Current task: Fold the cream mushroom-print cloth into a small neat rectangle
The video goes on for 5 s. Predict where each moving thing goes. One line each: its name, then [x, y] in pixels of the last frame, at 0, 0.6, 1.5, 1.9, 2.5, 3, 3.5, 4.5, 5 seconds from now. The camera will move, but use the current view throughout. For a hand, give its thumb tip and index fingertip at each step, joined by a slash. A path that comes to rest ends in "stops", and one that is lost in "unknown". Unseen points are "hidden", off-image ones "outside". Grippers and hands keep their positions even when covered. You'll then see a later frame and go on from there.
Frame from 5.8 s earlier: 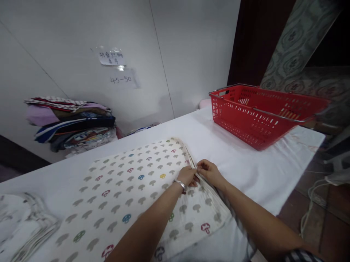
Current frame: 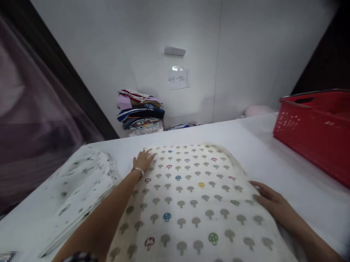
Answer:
cream mushroom-print cloth: [183, 192] [183, 185] [184, 184] stops
left hand: [154, 154]/[150, 151] [229, 158]/[231, 153] [231, 166]/[238, 166] [235, 167]/[237, 171] [235, 166]/[237, 168] [236, 166]/[237, 166] [237, 164]/[239, 165] [237, 165]/[240, 166] [242, 166]/[246, 166]
right hand: [254, 193]/[249, 183] [252, 195]/[250, 178] [255, 196]/[250, 177] [255, 196]/[250, 177] [254, 195]/[250, 177] stops

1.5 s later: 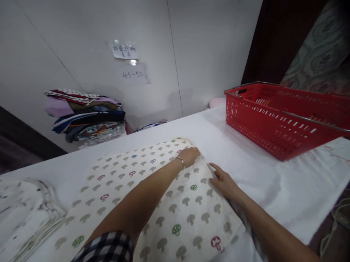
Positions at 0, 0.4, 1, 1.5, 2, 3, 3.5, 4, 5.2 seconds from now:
left hand: [194, 158]/[200, 157] [196, 159]/[199, 161] [197, 158]/[199, 159] [197, 157]/[199, 157] [198, 155]/[201, 155] [198, 156]/[202, 157] [202, 156]/[205, 155] [202, 167]/[206, 167] [203, 169]/[207, 166]

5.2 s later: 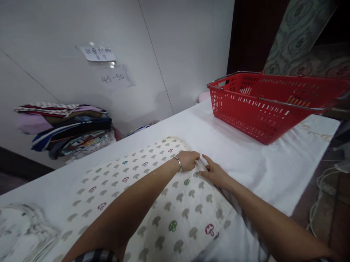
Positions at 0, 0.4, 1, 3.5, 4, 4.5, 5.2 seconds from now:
cream mushroom-print cloth: [141, 193] [141, 192] [143, 200] [139, 225] [134, 227] [125, 240] [144, 206]
left hand: [194, 164]/[198, 161] [199, 162]/[199, 162] [199, 176]/[196, 174] outside outside outside [103, 211]/[99, 198]

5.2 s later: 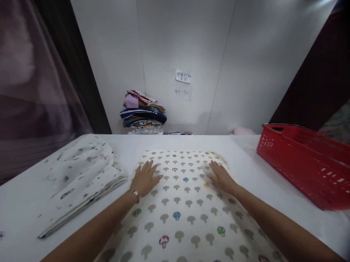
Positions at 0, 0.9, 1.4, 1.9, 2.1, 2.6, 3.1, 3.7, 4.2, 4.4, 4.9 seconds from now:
left hand: [160, 176]/[157, 167] [157, 154]/[153, 151] [152, 151]/[148, 151] [149, 149]/[145, 150] [149, 148]/[145, 149] [147, 148]/[145, 150] [154, 152]/[148, 148] [155, 157]/[151, 153] [145, 197]/[147, 184] [139, 206]/[141, 190] [142, 203]/[141, 188]
right hand: [209, 175]/[209, 164] [208, 157]/[209, 152] [213, 155]/[215, 155] [212, 152]/[215, 153] [212, 150]/[214, 154] [211, 151]/[215, 152] [222, 154]/[223, 159] [226, 157]/[227, 162] [244, 183]/[244, 188] [244, 192]/[245, 191] [255, 210]/[255, 201]

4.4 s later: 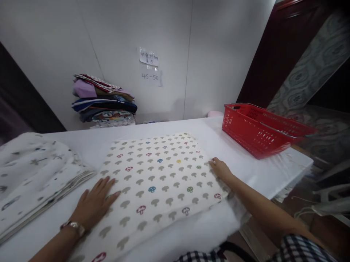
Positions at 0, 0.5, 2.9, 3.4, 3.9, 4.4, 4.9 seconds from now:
right hand: [209, 161]/[211, 160] [216, 171]/[218, 166] [240, 197]/[232, 192] [236, 198]/[229, 191] [225, 195]/[218, 186] [206, 198]/[200, 183] [199, 181]/[197, 170]

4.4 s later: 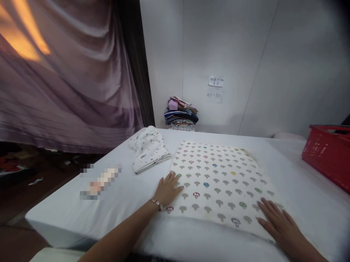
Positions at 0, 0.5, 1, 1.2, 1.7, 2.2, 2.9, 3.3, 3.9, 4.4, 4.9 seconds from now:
left hand: [182, 187]/[179, 177] [187, 161]/[180, 155] [186, 162]/[180, 155] [186, 162]/[181, 155] [186, 162]/[181, 155] [188, 162]/[182, 155] [199, 188]/[195, 174] stops
right hand: [263, 225]/[256, 205] [256, 201]/[254, 189] [257, 203]/[256, 189] [256, 202]/[255, 189] [256, 194]/[257, 184] [256, 194]/[257, 184] [256, 193]/[256, 185] [256, 178]/[260, 171] [256, 181]/[258, 173] stops

